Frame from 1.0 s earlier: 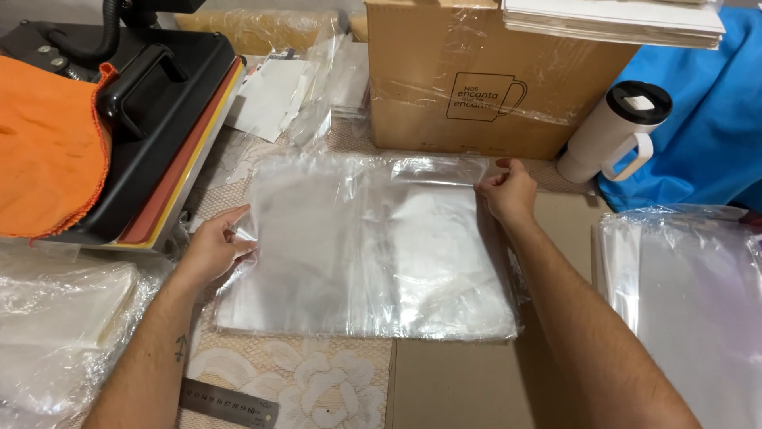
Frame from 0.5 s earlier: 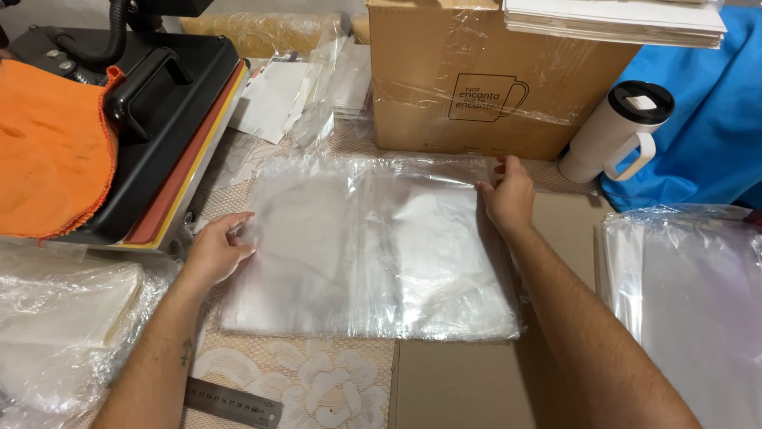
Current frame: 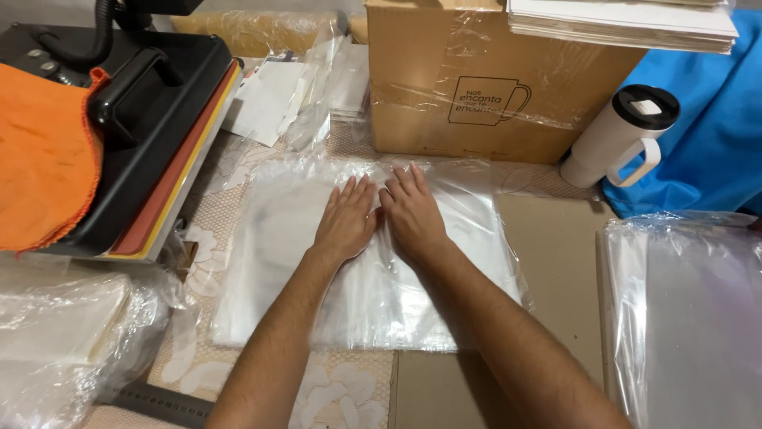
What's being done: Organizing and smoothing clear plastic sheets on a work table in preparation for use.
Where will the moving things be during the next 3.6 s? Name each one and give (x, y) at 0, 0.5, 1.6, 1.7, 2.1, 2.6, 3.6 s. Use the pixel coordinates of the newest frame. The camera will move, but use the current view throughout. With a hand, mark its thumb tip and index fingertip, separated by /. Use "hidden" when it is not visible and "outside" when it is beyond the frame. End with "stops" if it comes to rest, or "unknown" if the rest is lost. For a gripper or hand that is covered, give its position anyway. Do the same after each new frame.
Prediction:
clear plastic sheet: (698, 328) (698, 328) (698, 328) (698, 328) (698, 328) (698, 328) (736, 377)
left hand: (375, 212)/(375, 186) (386, 205)/(373, 179) (374, 199)/(346, 181) (372, 201)/(342, 184) (405, 216)/(391, 182) (683, 414)/(646, 334) (722, 354)/(686, 328)
right hand: (386, 203)/(381, 194) (367, 297)/(343, 264) (486, 176)/(497, 178) (505, 178)/(513, 169) (682, 289)/(725, 240) (687, 315)/(718, 285) (676, 327)/(675, 318)

